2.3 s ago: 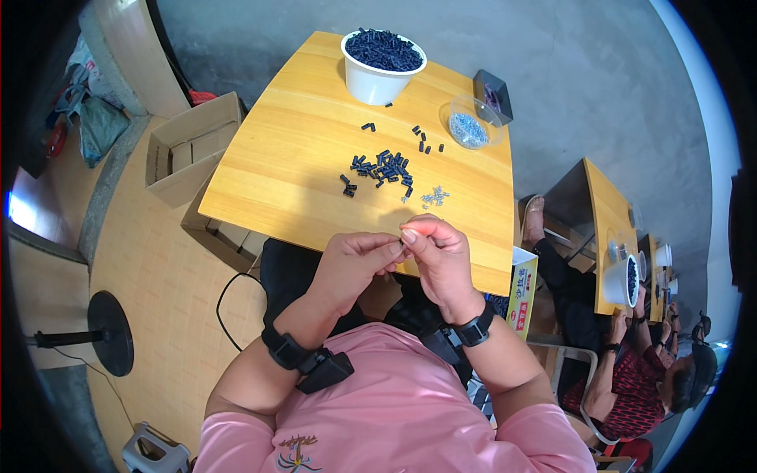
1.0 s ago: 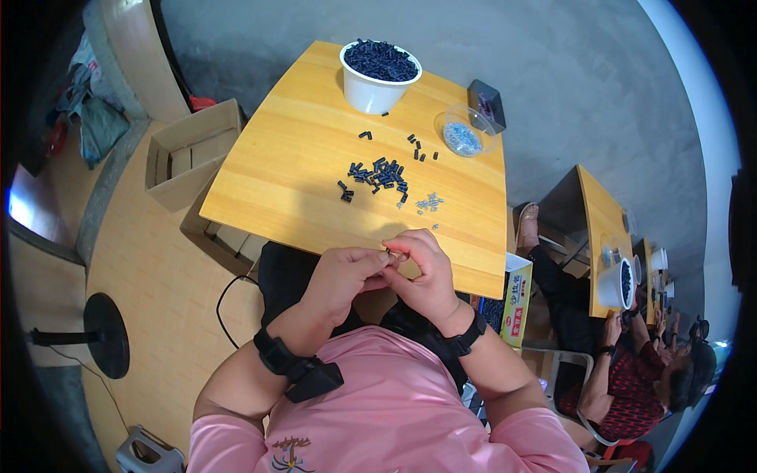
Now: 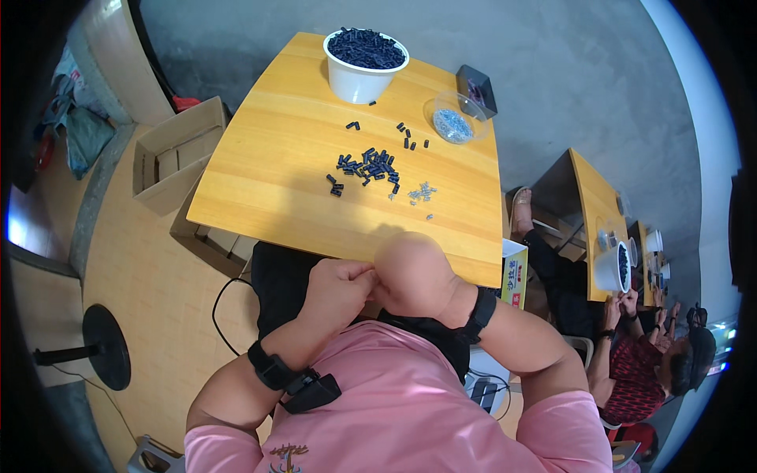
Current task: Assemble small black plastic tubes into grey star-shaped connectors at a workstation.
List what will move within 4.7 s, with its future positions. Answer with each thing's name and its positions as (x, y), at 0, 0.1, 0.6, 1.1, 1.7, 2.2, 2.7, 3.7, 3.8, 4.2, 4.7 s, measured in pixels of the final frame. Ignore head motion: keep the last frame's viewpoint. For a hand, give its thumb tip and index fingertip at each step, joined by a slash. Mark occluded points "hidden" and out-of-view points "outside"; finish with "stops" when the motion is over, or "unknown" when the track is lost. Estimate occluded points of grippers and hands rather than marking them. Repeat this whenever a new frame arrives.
small black plastic tube: hidden hidden hidden (332, 257) (197, 236) hidden hidden hidden hidden hidden hidden
small grey star-shaped connector: (429, 216) (429, 216) (429, 216) (429, 216) (429, 216) (429, 216) (429, 216) (429, 218) (432, 219) (442, 220) (454, 223)
left hand: (375, 273)/(380, 278) (376, 280)/(381, 283) (371, 284)/(378, 287) (328, 260)/(337, 262) (184, 241)/(192, 240) (184, 261)/(187, 258) (312, 213)/(316, 205) (347, 227)/(354, 225) stops
right hand: (378, 286)/(391, 275) (379, 292)/(391, 281) (366, 301)/(383, 289) (347, 285)/(362, 273) (358, 282)/(366, 277) (354, 279)/(362, 275) (386, 266)/(389, 261) (437, 220)/(437, 218) (434, 220)/(435, 217) (446, 222)/(448, 222) (464, 225)/(463, 223)

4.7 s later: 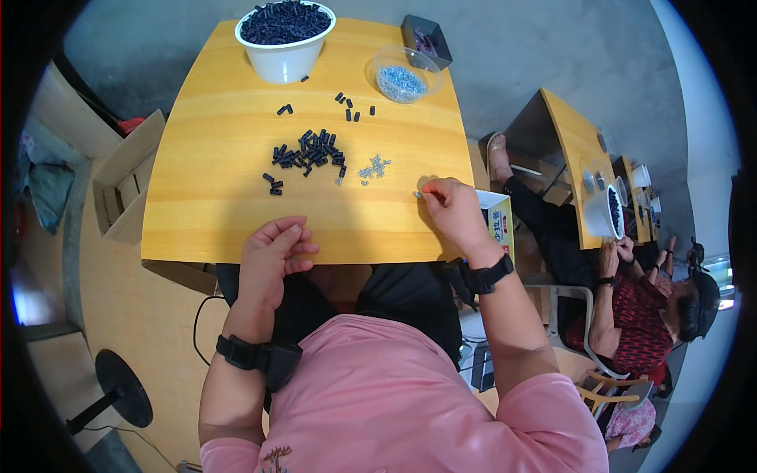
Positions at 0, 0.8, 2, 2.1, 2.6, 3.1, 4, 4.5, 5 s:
small grey star-shaped connector: (418, 194) (411, 194) (420, 184) (419, 184) (400, 192) (401, 191) (306, 226) hidden hidden
left hand: (296, 226)/(302, 219) (299, 226)/(307, 221) (274, 211)/(280, 202) stops
right hand: (430, 195)/(429, 191) (419, 195)/(423, 193) (430, 184)/(429, 182) (431, 183)/(431, 183) (412, 194)/(414, 191) (415, 192)/(416, 190) (325, 229)/(329, 222) (374, 189)/(376, 186) (375, 189)/(374, 184)

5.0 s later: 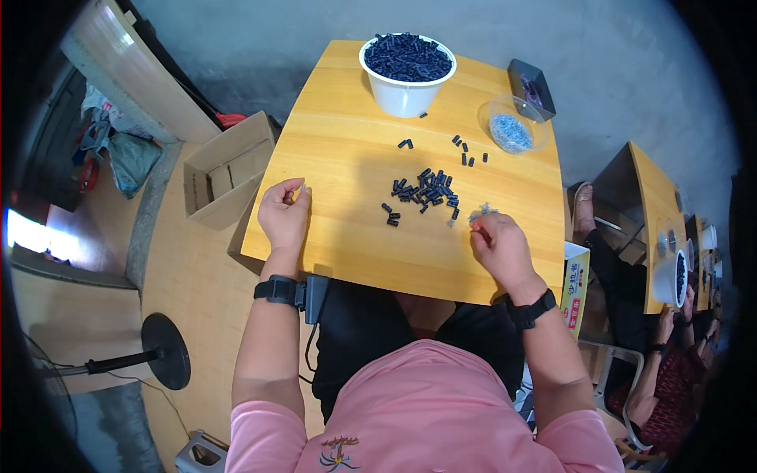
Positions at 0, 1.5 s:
left hand: (300, 191)/(297, 184) (389, 238)/(390, 231)

